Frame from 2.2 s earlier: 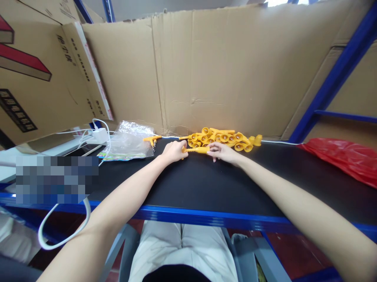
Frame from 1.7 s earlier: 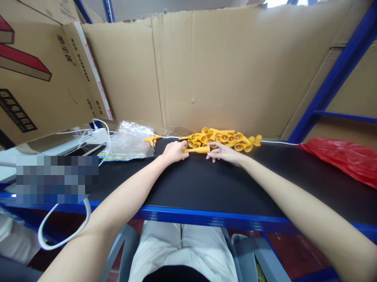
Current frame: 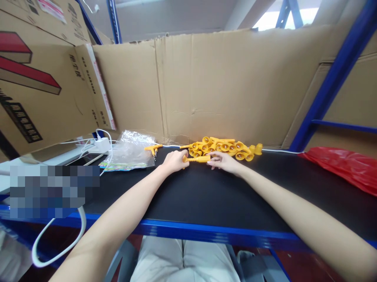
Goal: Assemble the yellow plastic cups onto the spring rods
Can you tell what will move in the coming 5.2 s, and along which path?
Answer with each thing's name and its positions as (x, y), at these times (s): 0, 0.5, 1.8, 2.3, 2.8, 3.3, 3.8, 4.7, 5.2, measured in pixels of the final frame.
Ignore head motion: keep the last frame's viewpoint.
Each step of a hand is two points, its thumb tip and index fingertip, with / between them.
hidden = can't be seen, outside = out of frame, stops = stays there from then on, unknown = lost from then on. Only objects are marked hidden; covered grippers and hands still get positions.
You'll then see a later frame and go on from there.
yellow spring rod: (191, 160) (205, 124) hidden hidden hidden hidden hidden hidden hidden
yellow plastic cup: (203, 159) (214, 130) (214, 139) stops
yellow spring rod: (153, 150) (153, 150) (157, 148) (178, 149) (183, 157) (179, 158) (182, 160) (186, 161) (186, 163)
yellow plastic cup: (253, 149) (253, 149) (253, 149) (255, 153) (236, 158) (211, 165) (211, 160) stops
left hand: (187, 163)/(186, 158) (174, 157)/(168, 150) (166, 157)/(168, 152) (177, 153)/(179, 153) (180, 158)/(183, 156) (173, 162)/(174, 159) (176, 164)/(176, 160) (182, 166)/(182, 161) (182, 166)/(181, 163)
right hand: (207, 163)/(207, 157) (214, 134)/(213, 127) unknown

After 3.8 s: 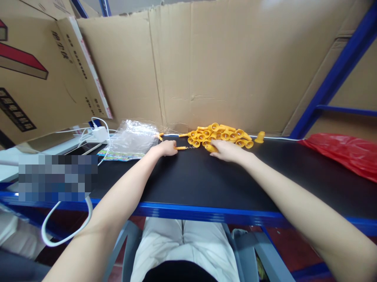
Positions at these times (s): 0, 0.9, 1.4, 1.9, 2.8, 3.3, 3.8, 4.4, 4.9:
yellow spring rod: (181, 148) (185, 149) (185, 151) (190, 150) stops
left hand: (175, 152)/(175, 149) (181, 154)/(182, 149) (181, 154)/(180, 151) (188, 155)/(187, 150) (188, 151)/(187, 149) stops
right hand: (212, 154)/(212, 150) (211, 152)/(208, 146) (212, 154)/(209, 149) (207, 155)/(204, 150) (209, 151)/(205, 146) (209, 143)/(210, 148) (208, 145)/(214, 154) (208, 149)/(210, 149) (209, 142)/(210, 153)

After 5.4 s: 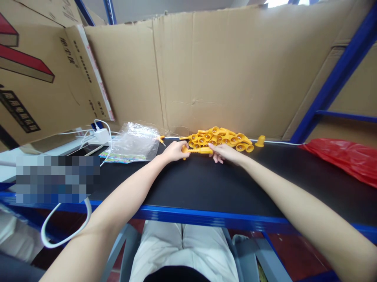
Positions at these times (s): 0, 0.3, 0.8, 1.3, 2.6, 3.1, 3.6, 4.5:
right hand: (209, 144)/(211, 157) (208, 156)/(207, 149) (210, 155)/(208, 149) (209, 154)/(211, 156) (208, 146)/(211, 158) (207, 154)/(207, 148) (208, 151)/(209, 155) (204, 155)/(204, 154)

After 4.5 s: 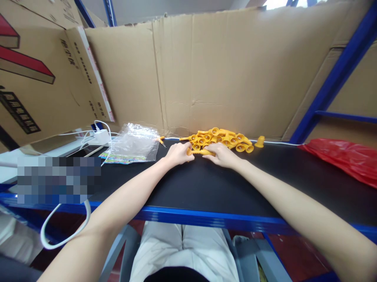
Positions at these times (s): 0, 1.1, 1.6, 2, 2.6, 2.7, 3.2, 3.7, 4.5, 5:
yellow spring rod: (195, 152) (196, 151) (196, 152) (195, 151) (195, 154) (195, 154) (202, 153) (214, 118) hidden hidden
yellow plastic cup: (207, 152) (209, 152) (209, 153) (209, 153) (209, 155) (209, 155) (214, 146) (224, 119) hidden hidden
yellow spring rod: (161, 140) (161, 140) (161, 140) (161, 140) (170, 141) (176, 143) (176, 145) stops
left hand: (190, 156)/(190, 150) (192, 155)/(192, 147) (192, 155)/(192, 147) (176, 144)/(178, 138) (179, 148)/(179, 149) (182, 147)/(183, 147) (177, 151)/(179, 147) (180, 150)/(180, 148) stops
right hand: (204, 156)/(204, 154) (204, 155)/(203, 152) (205, 157)/(203, 152) (207, 157)/(207, 156) (208, 159)/(209, 158) (209, 159)/(209, 158) (214, 147)/(215, 146) (220, 120)/(224, 118) (262, 123)/(268, 117) unknown

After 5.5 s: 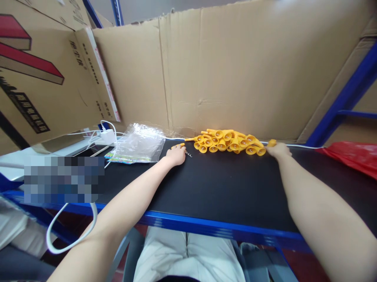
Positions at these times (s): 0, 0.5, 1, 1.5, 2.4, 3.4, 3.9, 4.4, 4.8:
yellow spring rod: (183, 148) (184, 149) (184, 149) (184, 149) (193, 153) (198, 156) (197, 155) (197, 153) (198, 152)
yellow plastic cup: (272, 143) (272, 145) (274, 147) (275, 149) (218, 154) (212, 156) (212, 154) stops
left hand: (186, 152)/(186, 149) (186, 152)/(186, 149) (186, 152)/(186, 149) (186, 152)/(186, 149) (191, 154)/(188, 153) (193, 156)/(194, 151) (196, 156)/(196, 153) (192, 157)/(192, 153) (193, 156)/(193, 150)
right hand: (262, 147)/(270, 146) (264, 148)/(270, 147) (266, 147)/(274, 148) (269, 148)/(277, 151) (218, 159)/(217, 156) (212, 159)/(210, 157) (211, 158)/(209, 154) (211, 158)/(207, 152) (217, 159)/(214, 150)

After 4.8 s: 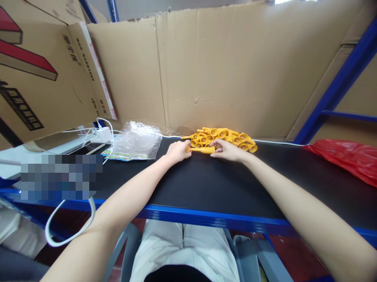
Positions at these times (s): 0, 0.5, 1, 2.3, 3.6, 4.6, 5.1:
right hand: (212, 156)/(210, 147) (211, 143)/(209, 149) (211, 146)/(213, 156) (210, 152)/(209, 149) (210, 150)/(210, 154) (210, 152)/(209, 149) (211, 152)/(210, 149)

